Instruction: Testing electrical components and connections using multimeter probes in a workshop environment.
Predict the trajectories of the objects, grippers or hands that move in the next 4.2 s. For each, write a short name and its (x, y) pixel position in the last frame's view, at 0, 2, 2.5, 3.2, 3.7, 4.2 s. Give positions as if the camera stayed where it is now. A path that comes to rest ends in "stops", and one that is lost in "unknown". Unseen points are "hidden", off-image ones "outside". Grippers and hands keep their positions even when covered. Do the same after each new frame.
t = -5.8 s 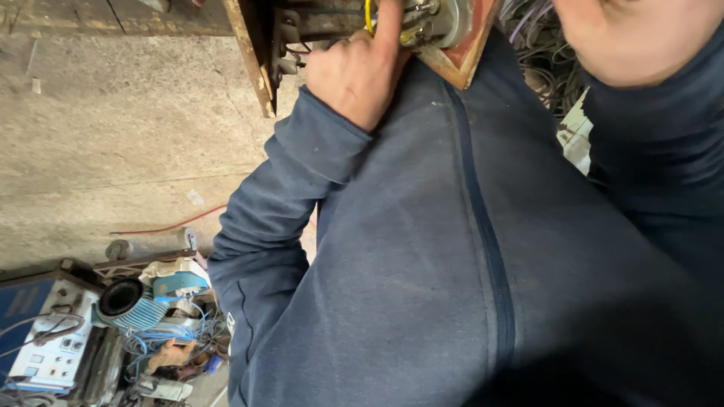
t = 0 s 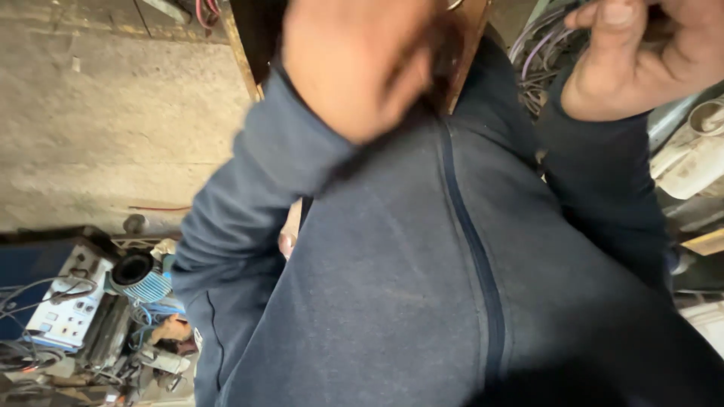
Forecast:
red test probe with lead: hidden (675, 12) (663, 10) (674, 8) (609, 55) (535, 139)

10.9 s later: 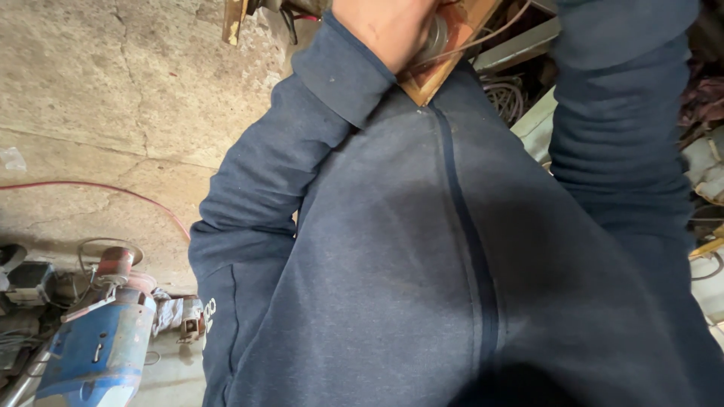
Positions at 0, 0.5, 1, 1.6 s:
red test probe with lead: hidden hidden (429, 20) outside

